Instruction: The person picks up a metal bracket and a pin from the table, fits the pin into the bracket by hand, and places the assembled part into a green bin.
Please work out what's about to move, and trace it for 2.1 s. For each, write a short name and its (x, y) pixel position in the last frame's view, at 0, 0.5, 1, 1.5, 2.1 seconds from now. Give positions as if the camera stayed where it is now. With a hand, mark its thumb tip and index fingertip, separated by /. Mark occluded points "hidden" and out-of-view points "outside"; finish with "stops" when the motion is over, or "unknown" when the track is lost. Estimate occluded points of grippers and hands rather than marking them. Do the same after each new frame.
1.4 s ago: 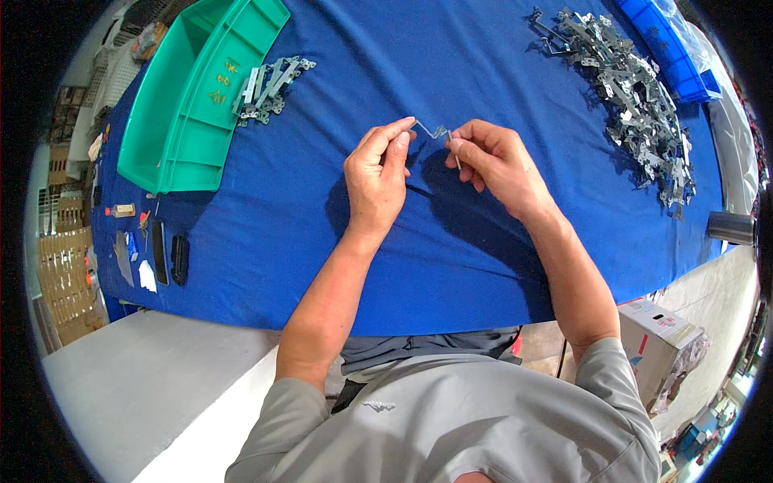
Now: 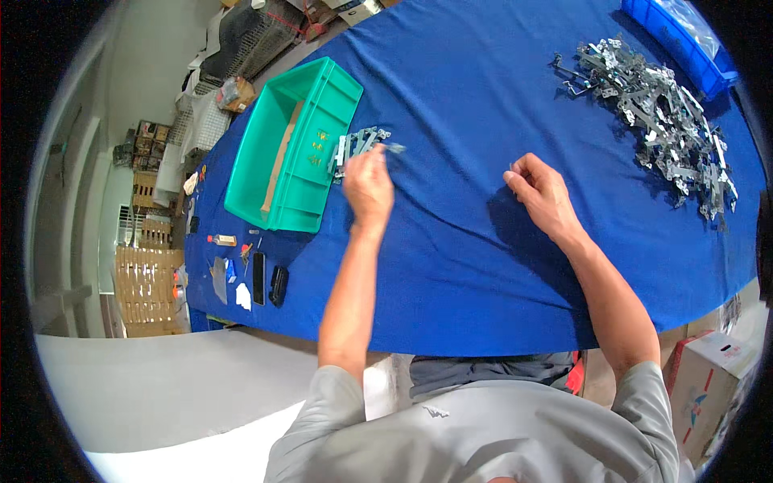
thin metal pin: (511, 167) (494, 170) (487, 180) (481, 189) hidden
U-shaped metal bracket: (572, 82) (572, 82) (553, 96) (534, 110) (485, 157)
metal bracket: hidden hidden hidden (528, 135) (455, 137)
left hand: (381, 155)/(381, 146) (362, 142)/(338, 124) (564, 104)/(574, 77) (513, 137)/(518, 140) (449, 161)/(445, 131)
right hand: (507, 174)/(517, 180) (493, 179)/(501, 180) (488, 186)/(494, 185) (485, 195)/(494, 191) (487, 208)/(496, 203)

